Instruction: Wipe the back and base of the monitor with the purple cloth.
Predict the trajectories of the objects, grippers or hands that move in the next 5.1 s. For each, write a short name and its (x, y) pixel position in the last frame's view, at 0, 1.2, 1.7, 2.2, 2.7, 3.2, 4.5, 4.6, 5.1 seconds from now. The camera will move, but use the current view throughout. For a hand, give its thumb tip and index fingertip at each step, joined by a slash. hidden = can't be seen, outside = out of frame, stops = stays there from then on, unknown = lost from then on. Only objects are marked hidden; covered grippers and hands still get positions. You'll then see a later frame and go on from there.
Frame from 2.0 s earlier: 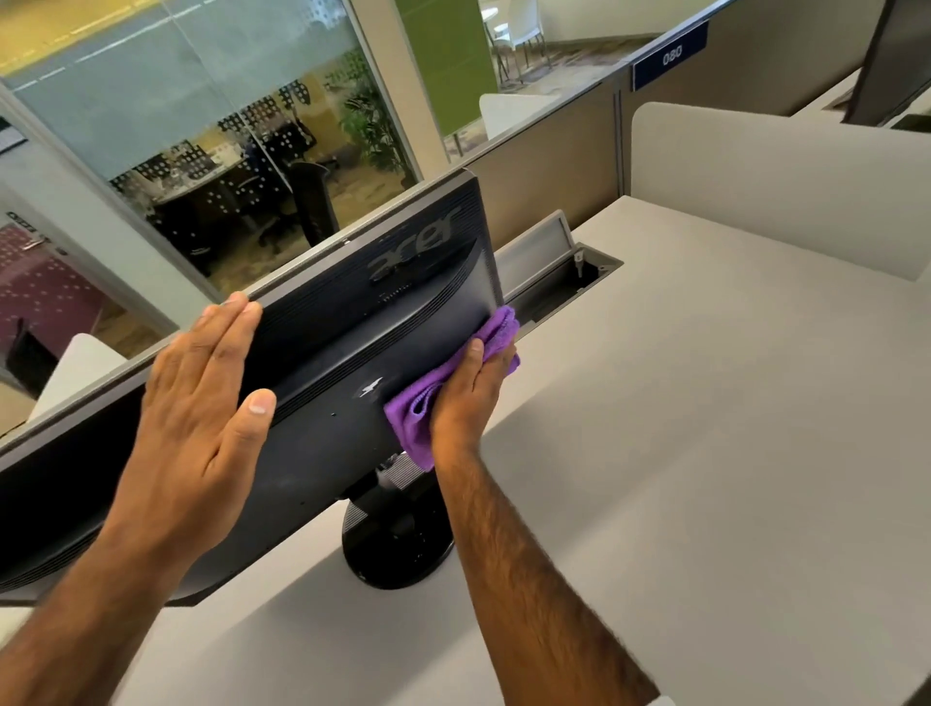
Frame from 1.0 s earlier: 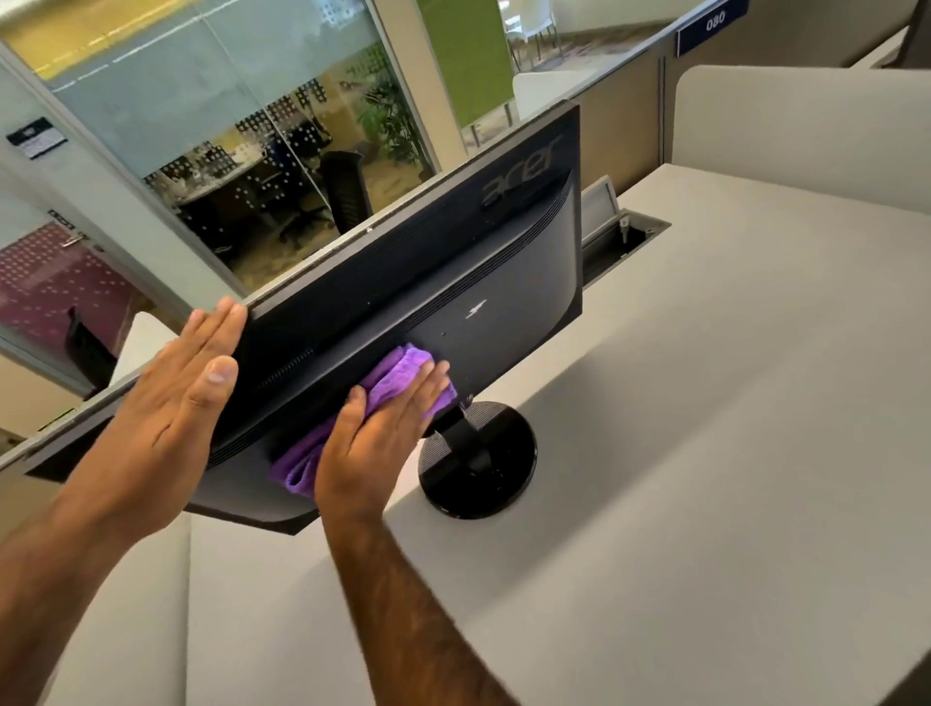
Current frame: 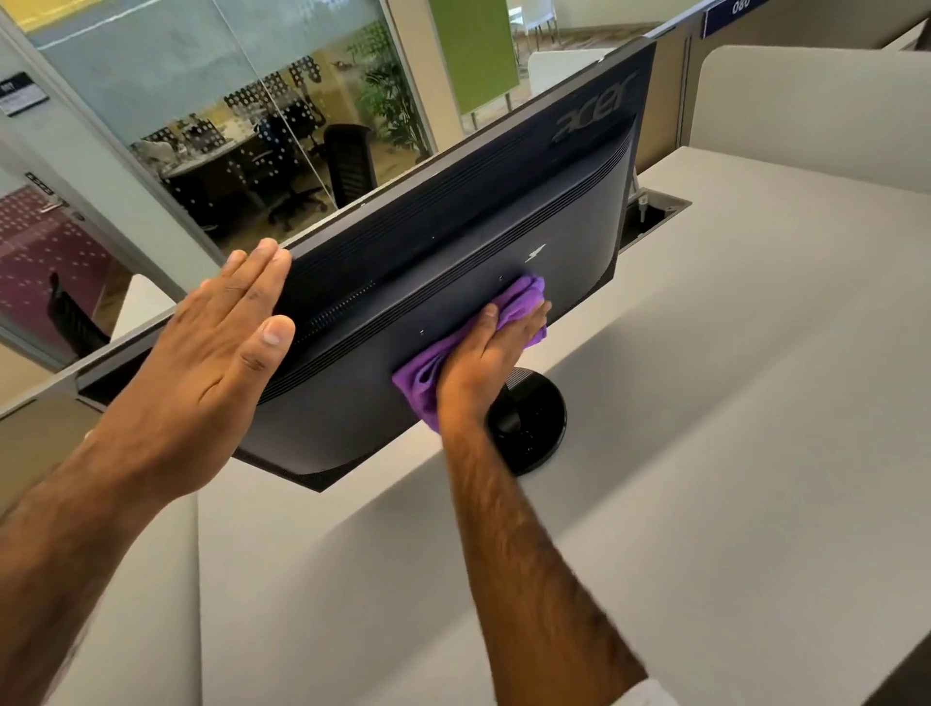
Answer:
purple cloth: (465, 349) (499, 345) (519, 352) (536, 358) (517, 400) (505, 424) (515, 441) (516, 442) (510, 423)
black Acer monitor: (429, 284) (454, 281) (456, 279) (458, 277) (463, 273) (461, 271) (432, 272) (428, 275) (442, 280)
left hand: (272, 319)/(281, 249) (359, 237)/(363, 178) unknown
right hand: (495, 308)/(541, 303) (522, 305)/(564, 286) unknown

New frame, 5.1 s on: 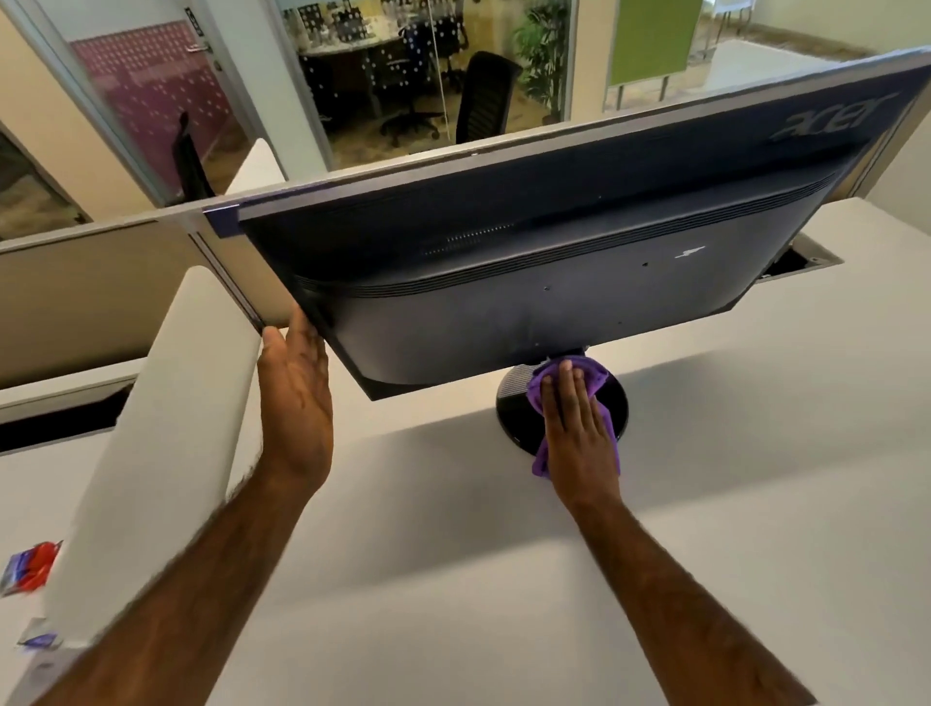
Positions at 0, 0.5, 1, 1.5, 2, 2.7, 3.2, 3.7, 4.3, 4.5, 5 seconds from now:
purple cloth: (573, 412) (559, 444) (527, 428) (581, 469) (610, 405) (592, 470) (476, 412) (391, 430) (383, 430) (441, 420) (423, 370)
black Acer monitor: (582, 247) (575, 255) (571, 252) (570, 252) (569, 249) (574, 251) (572, 249) (571, 248) (563, 245) (560, 245) (568, 246)
right hand: (544, 478)/(555, 384) (538, 466)/(536, 395) (504, 451)/(498, 411) (570, 481)/(537, 444) (594, 402)/(579, 369) (571, 460)/(593, 414) (489, 401)/(506, 380) (394, 416)/(436, 376) (388, 453)/(355, 399) (426, 433)/(389, 398) (436, 384)/(395, 359)

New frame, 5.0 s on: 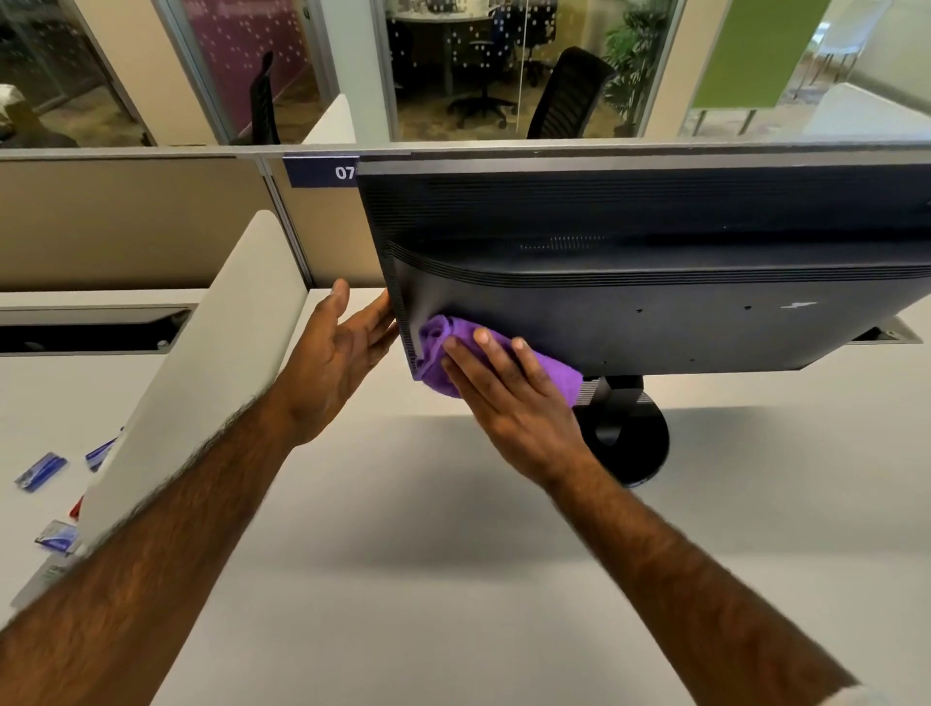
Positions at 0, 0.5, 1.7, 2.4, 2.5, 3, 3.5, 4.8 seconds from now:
purple cloth: (487, 364) (575, 360) (675, 314) (631, 367) (581, 364) (661, 290) (635, 277) (802, 203)
black Acer monitor: (669, 269) (665, 267) (667, 268) (664, 275) (657, 269) (657, 279) (649, 280) (687, 279)
left hand: (349, 287)/(399, 292) (354, 285)/(396, 286) (363, 292)/(395, 288) (368, 291)/(401, 289) (369, 292)/(399, 290) (369, 287)/(398, 286) (357, 253)/(390, 267) (412, 184)/(407, 137)
right hand: (497, 381)/(461, 346) (564, 387)/(568, 333) (617, 349)/(690, 296) (578, 383)/(660, 351) (541, 385)/(626, 341) (616, 311)/(637, 245) (573, 322)/(573, 232) (734, 243)/(758, 129)

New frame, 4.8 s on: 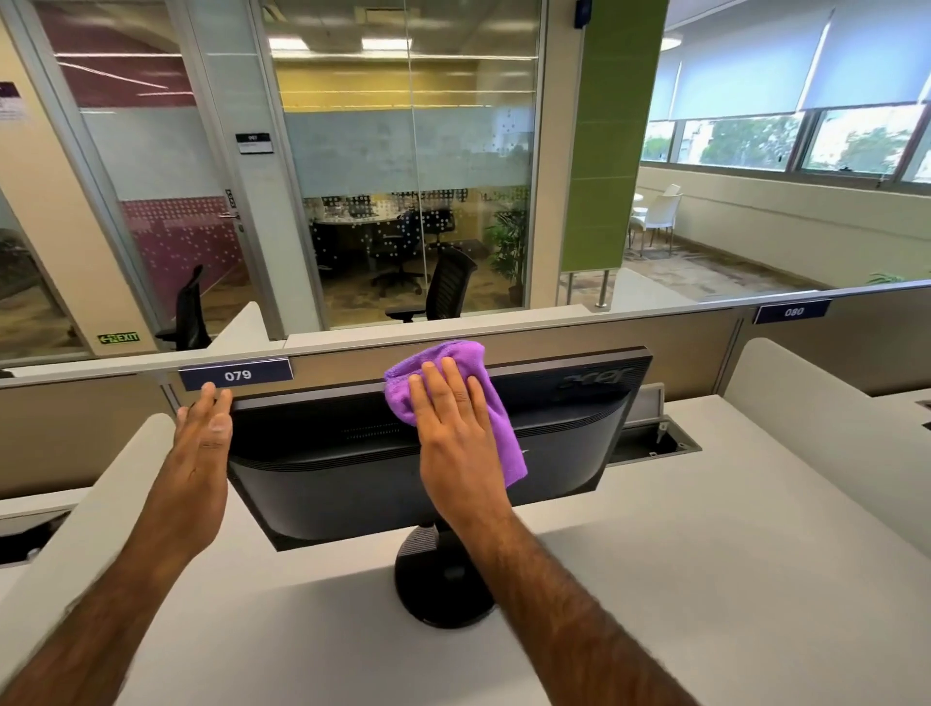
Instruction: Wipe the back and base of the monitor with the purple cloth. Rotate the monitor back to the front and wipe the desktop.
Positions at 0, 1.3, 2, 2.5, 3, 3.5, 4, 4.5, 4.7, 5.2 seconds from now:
purple cloth: (458, 408) (620, 657) (615, 646) stops
black Acer monitor: (429, 451) (444, 450) (448, 455) (443, 457) (430, 459) (431, 458) (433, 461) (428, 464) (434, 469) (455, 475)
left hand: (215, 427)/(224, 391) (224, 436)/(244, 400) (332, 434)/(300, 385) (365, 432)/(336, 376) (358, 428)/(330, 369) (355, 405)/(332, 357) (382, 382)/(337, 352) (451, 386)/(383, 358) (450, 384)/(382, 358) (443, 381)/(392, 350)
right hand: (444, 428)/(430, 369) (568, 652)/(585, 598) (595, 425)/(613, 379) (547, 408)/(555, 346) (534, 428)/(556, 354) (519, 448)/(560, 371) (513, 463)/(558, 385) (569, 457)/(602, 388) (560, 482)/(601, 401) (527, 536)/(580, 428)

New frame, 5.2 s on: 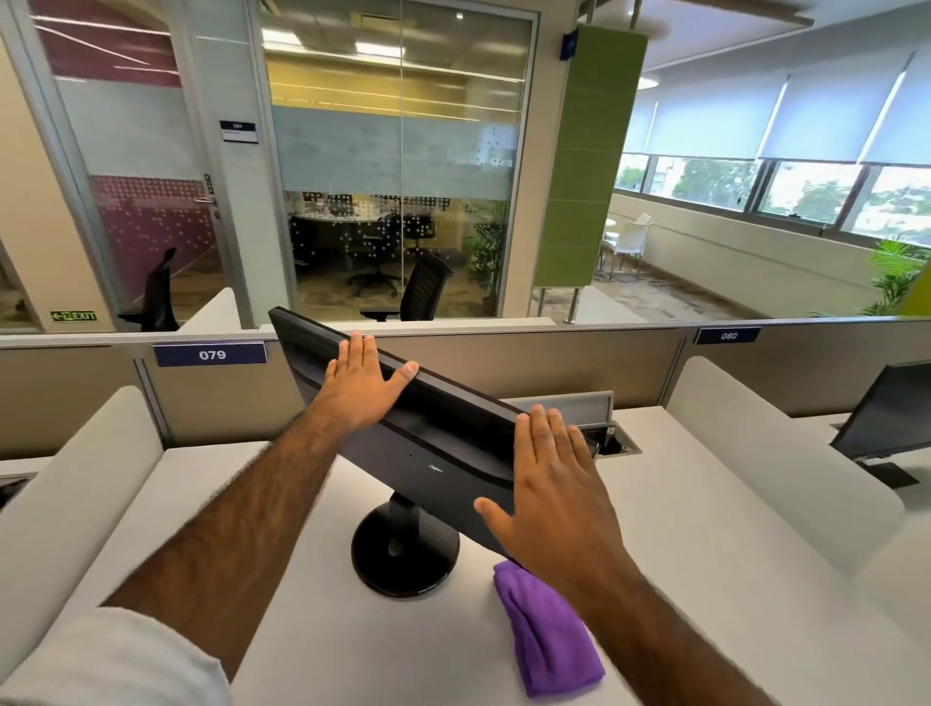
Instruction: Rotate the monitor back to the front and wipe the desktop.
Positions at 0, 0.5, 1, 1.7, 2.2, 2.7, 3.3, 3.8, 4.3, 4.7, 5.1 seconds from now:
black Acer monitor: (415, 444) (434, 451) (435, 464) (447, 468) (450, 465) (429, 469) (420, 474) (419, 475) (390, 480) (398, 474) (389, 466)
left hand: (410, 365)/(366, 336) (411, 364)/(372, 335) (418, 367)/(381, 337) (478, 398)/(399, 356) (475, 402)/(407, 355) (455, 411)/(403, 355) (454, 391)/(405, 364) (470, 435)/(420, 383) (393, 436)/(372, 377) (395, 432)/(327, 389) (372, 427)/(311, 381)
right hand: (470, 490)/(521, 406) (526, 486)/(539, 421) (529, 429)/(510, 392) (444, 363)/(373, 344) (443, 369)/(381, 344) (445, 373)/(388, 341) (432, 358)/(378, 333) (438, 353)/(383, 324) (453, 357)/(404, 326) (454, 351)/(409, 320) (460, 352)/(418, 321)

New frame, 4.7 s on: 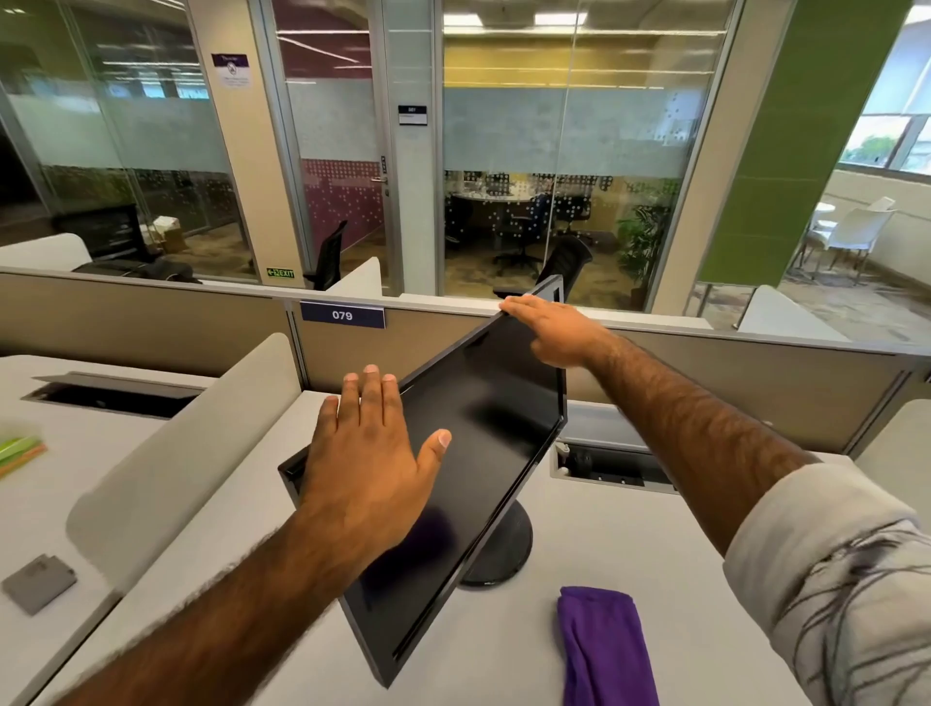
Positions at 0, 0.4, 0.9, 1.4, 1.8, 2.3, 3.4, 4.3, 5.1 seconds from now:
black Acer monitor: (454, 466) (447, 455) (462, 443) (470, 438) (472, 436) (478, 432) (464, 437) stops
left hand: (441, 422)/(387, 363) (416, 412)/(377, 353) (372, 396)/(369, 343) (354, 397)/(304, 349) (341, 381)/(302, 329) (340, 355)/(313, 321) (376, 344)/(351, 310) (387, 344)/(376, 309) (389, 346)/(373, 309)
right hand: (547, 343)/(505, 303) (555, 346)/(513, 305) (571, 351)/(536, 311) (607, 347)/(580, 303) (613, 356)/(591, 310) (616, 364)/(606, 319) (579, 376)/(617, 324) (578, 380)/(628, 337) (581, 382)/(627, 333)

